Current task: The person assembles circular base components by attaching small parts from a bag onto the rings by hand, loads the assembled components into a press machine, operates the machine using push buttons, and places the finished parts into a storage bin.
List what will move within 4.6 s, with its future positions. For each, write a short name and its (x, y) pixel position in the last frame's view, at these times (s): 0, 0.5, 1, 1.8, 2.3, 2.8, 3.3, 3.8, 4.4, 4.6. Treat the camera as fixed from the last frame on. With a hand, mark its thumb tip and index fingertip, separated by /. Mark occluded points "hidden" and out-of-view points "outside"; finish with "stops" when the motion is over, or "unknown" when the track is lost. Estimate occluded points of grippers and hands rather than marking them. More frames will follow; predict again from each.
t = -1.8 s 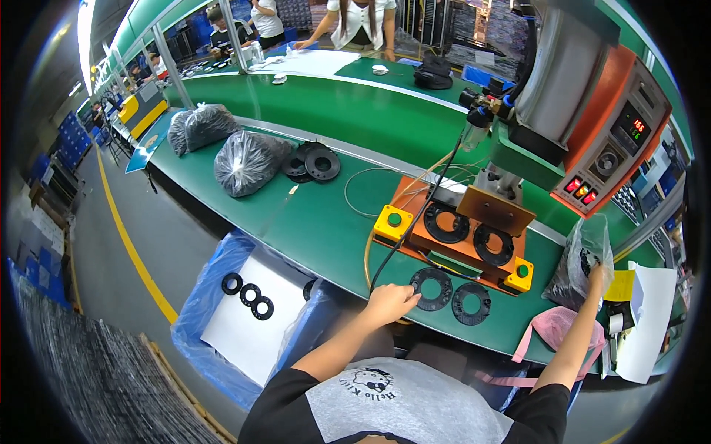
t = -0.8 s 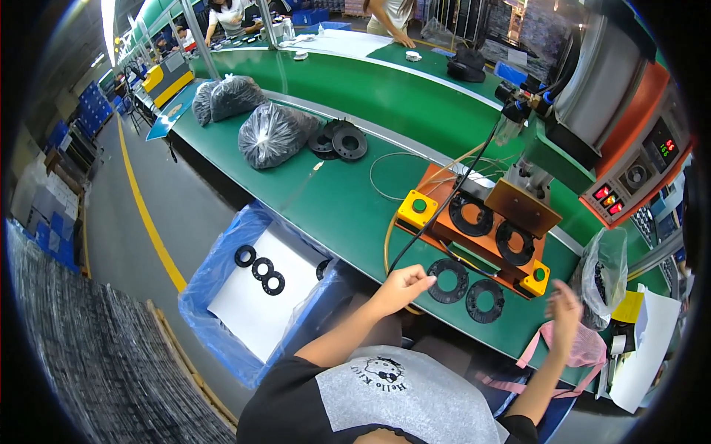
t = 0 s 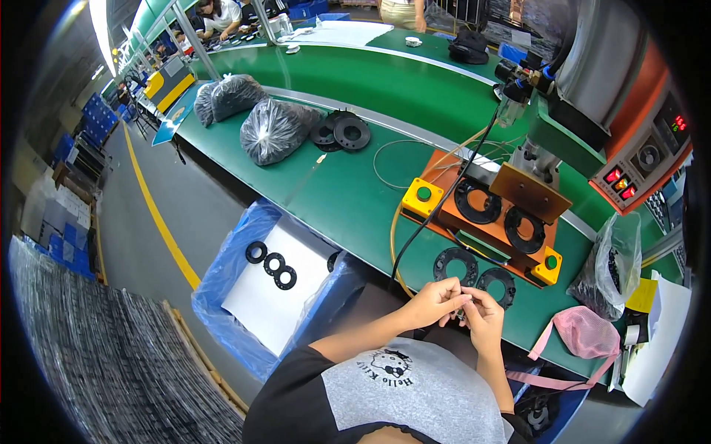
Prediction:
small black clip: (459, 309) (446, 288) (446, 288) (446, 288) (447, 289) (448, 287) (447, 287) (472, 284) hidden hidden
small black clip: (464, 297) (484, 296) (489, 303) (501, 288) (499, 286) (501, 284) (501, 268) (484, 278) hidden hidden
left hand: (466, 297)/(454, 302) (446, 283)/(444, 287) (439, 286)/(435, 282) (443, 294)/(439, 289) (443, 292)/(440, 289) (443, 291)/(440, 288) (444, 291)/(438, 288) (475, 288)/(470, 285) (465, 282)/(463, 280) (463, 282)/(461, 279)
right hand: (464, 301)/(463, 291) (491, 300)/(490, 294) (501, 306)/(503, 299) (507, 291)/(506, 286) (507, 288)/(505, 283) (507, 285)/(506, 281) (505, 272)/(504, 268) (491, 277)/(490, 272) (486, 285)/(483, 280) (485, 285)/(483, 280)

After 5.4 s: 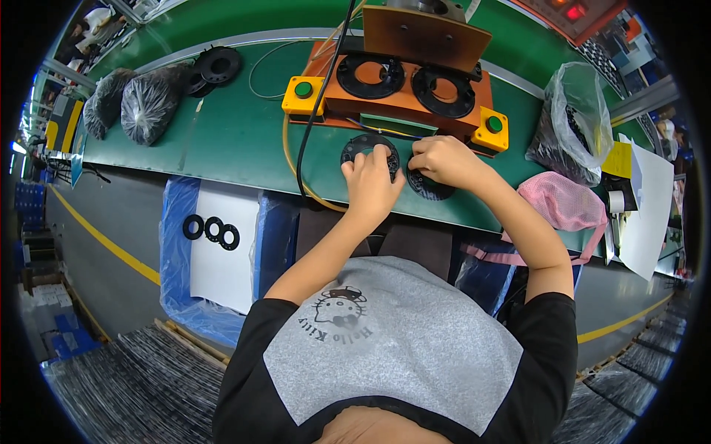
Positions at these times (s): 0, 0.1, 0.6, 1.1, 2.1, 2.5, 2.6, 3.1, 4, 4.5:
black plastic ring: (370, 158) (369, 157) (369, 159) (373, 156) (372, 161) (372, 162) (363, 163) (366, 110) (378, 170) (376, 167)
left hand: (398, 172)/(387, 155) (397, 172)/(387, 154) (396, 171)/(383, 151) (397, 168)/(386, 153) (357, 170)/(346, 159) (357, 175)/(350, 172) (347, 176)/(341, 173) (331, 130)/(324, 124) (362, 180)/(355, 177) (364, 178)/(356, 174)
right hand: (422, 170)/(419, 167) (421, 170)/(417, 166) (414, 181)/(420, 159) (412, 178)/(420, 167) (457, 184)/(464, 173) (453, 194)/(468, 186) (449, 194)/(460, 189) (466, 199)/(472, 196) (395, 132)/(400, 90) (394, 117)/(400, 82)

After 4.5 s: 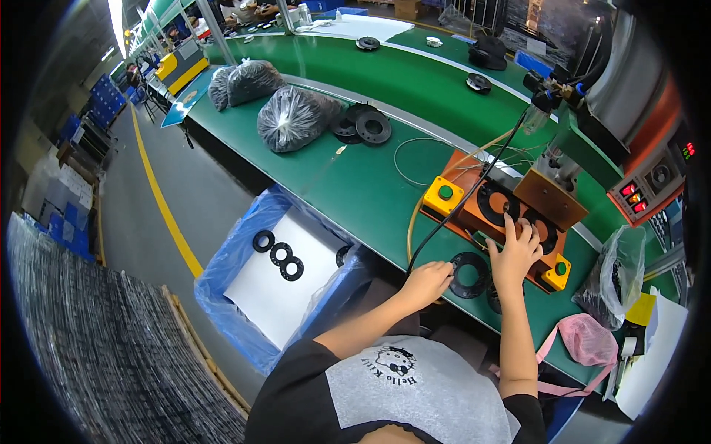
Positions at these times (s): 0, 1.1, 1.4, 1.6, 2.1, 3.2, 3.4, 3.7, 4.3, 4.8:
black plastic ring: (467, 275) (467, 276) (468, 276) (467, 277) (466, 280) (465, 273) (466, 276) (482, 243) (501, 207) (496, 201)
black plastic ring: (500, 296) (500, 296) (500, 296) (500, 296) (500, 296) (500, 296) (507, 293) (504, 294) (543, 240) (535, 227)
black plastic ring: (498, 203) (498, 203) (498, 203) (498, 204) (490, 235) hidden hidden hidden hidden hidden
black plastic ring: (538, 232) (532, 250) (534, 251) (533, 250) (530, 265) hidden hidden hidden hidden hidden
left hand: (452, 279)/(447, 274) (451, 280)/(447, 275) (451, 280)/(447, 275) (451, 280)/(448, 275) (451, 283)/(448, 279) (440, 271)/(436, 268) (441, 275)/(437, 271) (454, 244)/(449, 242) (478, 202)/(472, 198) (474, 198)/(470, 188)
right hand: (494, 241)/(510, 216) (507, 238)/(511, 226) (509, 245)/(512, 224) (508, 244)/(511, 221) (507, 272)/(514, 245) (534, 353)/(545, 345) (509, 313)/(517, 305) (511, 311)/(515, 310) (551, 258)/(554, 258) (543, 245)/(550, 240)

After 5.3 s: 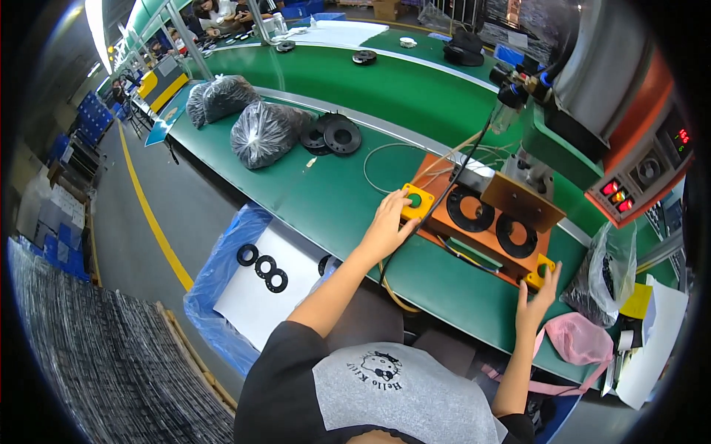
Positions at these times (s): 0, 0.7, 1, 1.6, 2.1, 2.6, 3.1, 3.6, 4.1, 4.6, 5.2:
black plastic ring: (342, 135) (342, 135) (342, 135) (362, 136) (345, 134) (392, 242) (454, 291) (494, 304) (496, 305) (499, 308) (484, 294)
black plastic ring: hidden hidden hidden hidden hidden (384, 239) (437, 281) (430, 275) (435, 279) (419, 273) (439, 273)
left hand: (419, 224)/(416, 200) (424, 230)/(418, 203) (421, 228)/(415, 199) (360, 128)/(344, 116) (352, 118)/(337, 102) (383, 216)/(380, 194) (429, 263)/(434, 257) (414, 281)/(427, 255) (416, 292)/(430, 274) (433, 288)/(435, 273) (461, 279)/(460, 264)
right hand: (528, 284)/(550, 267) (528, 290)/(548, 273) (527, 286)/(549, 269) (504, 330)/(516, 321) (495, 323)/(506, 315) (448, 311)/(454, 295) (468, 308)/(472, 302) (477, 328)/(482, 317) (497, 332)/(503, 317) (484, 322)/(493, 311) (462, 302)/(472, 289)

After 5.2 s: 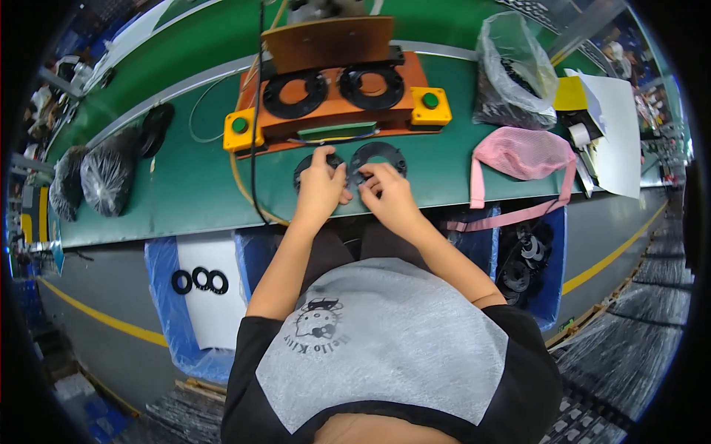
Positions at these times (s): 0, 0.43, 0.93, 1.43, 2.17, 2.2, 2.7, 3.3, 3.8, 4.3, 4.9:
small black clip: hidden hidden hidden hidden hidden hidden hidden (455, 124) (363, 183) (356, 183) (351, 223)
small black clip: hidden hidden hidden hidden hidden hidden hidden (459, 123) (374, 186) (367, 192) (357, 213)
left hand: (344, 167)/(334, 153) (304, 191)/(308, 185) (293, 210)/(298, 216) (297, 215)/(302, 221) (305, 216)/(310, 223) (306, 215)/(311, 222) (310, 217)/(315, 224) (349, 213)/(350, 200) (368, 188)/(367, 179) (350, 181)/(355, 189) (343, 206)/(352, 220)
right hand: (362, 188)/(362, 169) (498, 76)/(497, 74) (519, 72)/(516, 72) (518, 65)/(518, 67) (507, 77)/(512, 75) (508, 76)/(513, 76) (513, 69)/(509, 67) (466, 120)/(457, 106) (383, 186)/(374, 175) (373, 191)/(370, 182) (362, 214)/(365, 210)

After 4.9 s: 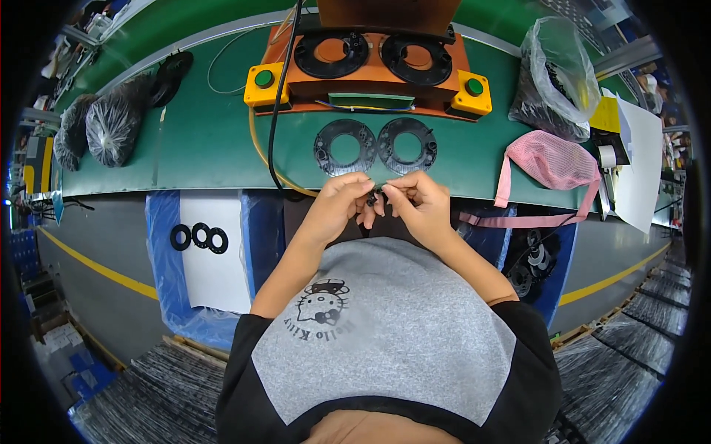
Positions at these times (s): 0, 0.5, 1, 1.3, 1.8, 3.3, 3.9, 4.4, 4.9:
small black clip: (372, 199) (370, 196) (373, 190) (370, 190) (368, 172) (366, 172) (351, 162) (354, 177) (353, 171)
small black clip: (380, 190) (376, 186) (380, 182) (377, 183) (374, 171) (373, 171) (405, 155) (384, 133) (384, 136)
left hand: (366, 180)/(373, 196) (362, 177)/(380, 173) (358, 175)/(364, 181) (362, 175)/(364, 193) (360, 167)/(369, 186) (371, 181)/(375, 168) (347, 172)/(349, 167) (353, 182)/(343, 180) (350, 176)/(346, 174)
right hand: (385, 191)/(389, 187) (383, 192)/(388, 188) (385, 187)/(389, 181) (383, 188)/(386, 190) (379, 180)/(384, 185) (378, 181)/(378, 175) (414, 149)/(417, 144) (391, 135)/(389, 127) (393, 137)/(388, 131)

